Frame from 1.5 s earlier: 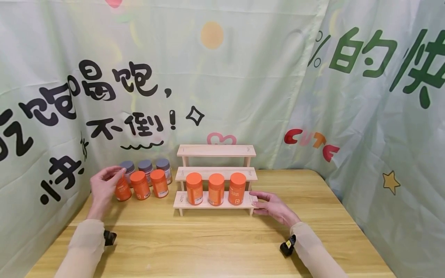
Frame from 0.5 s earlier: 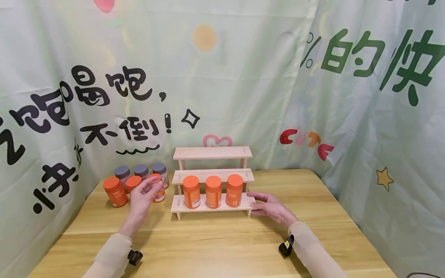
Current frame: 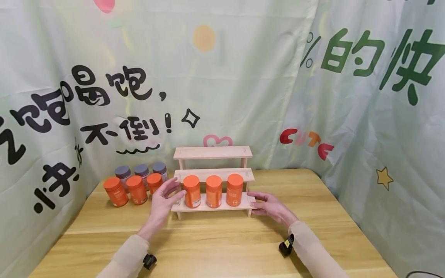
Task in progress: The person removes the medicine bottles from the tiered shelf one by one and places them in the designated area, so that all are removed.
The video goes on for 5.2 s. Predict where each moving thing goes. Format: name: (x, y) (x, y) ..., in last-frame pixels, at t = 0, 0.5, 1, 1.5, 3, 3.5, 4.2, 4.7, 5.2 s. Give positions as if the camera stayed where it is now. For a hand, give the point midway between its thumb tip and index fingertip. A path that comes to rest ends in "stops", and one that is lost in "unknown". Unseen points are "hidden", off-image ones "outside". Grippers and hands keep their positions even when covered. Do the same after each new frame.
orange medicine bottle: (192, 192) (192, 191) (192, 191) (184, 191) (151, 200) stops
left hand: (183, 185) (194, 185) (194, 184) (186, 182) (153, 194) (152, 195) (153, 195) (153, 190) (152, 180)

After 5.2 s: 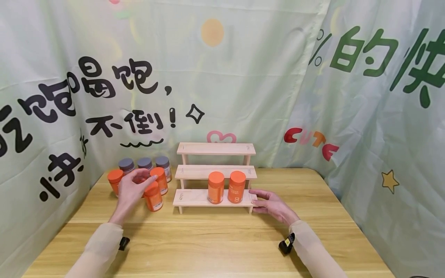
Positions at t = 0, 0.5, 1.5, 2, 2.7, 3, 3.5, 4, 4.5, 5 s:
orange medicine bottle: (216, 188) (216, 188) (216, 188) (216, 188) (216, 188) (216, 188) (215, 188) (210, 187) (202, 183) (183, 179)
left hand: (155, 174) (168, 172) (200, 177) (213, 184) (219, 183) (220, 182) (220, 182) (216, 180) (207, 175) (186, 169)

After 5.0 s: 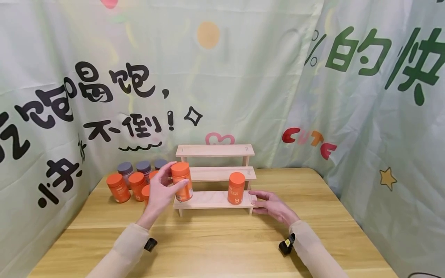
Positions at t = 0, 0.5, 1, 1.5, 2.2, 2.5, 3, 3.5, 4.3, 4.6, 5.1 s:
orange medicine bottle: (182, 181) (163, 178) (147, 175) (134, 175) (123, 180) (122, 185) (128, 197) (128, 201) stops
left hand: (185, 171) (164, 167) (147, 165) (133, 166) (122, 170) (122, 174) (131, 190) (130, 196) (131, 196) (131, 196) (130, 185)

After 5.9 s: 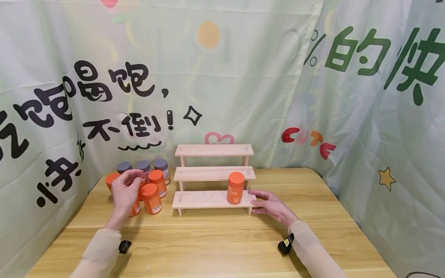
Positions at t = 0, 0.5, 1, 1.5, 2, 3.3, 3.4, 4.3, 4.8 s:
orange medicine bottle: (236, 188) (236, 188) (236, 188) (236, 188) (236, 188) (235, 188) (235, 188) (230, 188) (218, 188)
left hand: (143, 175) (167, 175) (186, 180) (205, 186) (217, 187) (239, 183) (239, 182) (237, 182) (224, 181)

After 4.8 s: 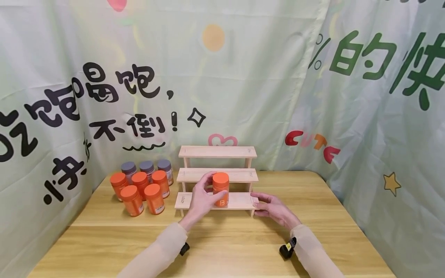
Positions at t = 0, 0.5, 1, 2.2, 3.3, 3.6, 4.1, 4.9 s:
orange medicine bottle: (220, 190) (207, 187) (194, 184) (152, 180) (113, 172) (107, 176) (101, 184) (112, 199)
left hand: (227, 182) (212, 179) (198, 175) (156, 170) (114, 163) (106, 166) (101, 175) (113, 192)

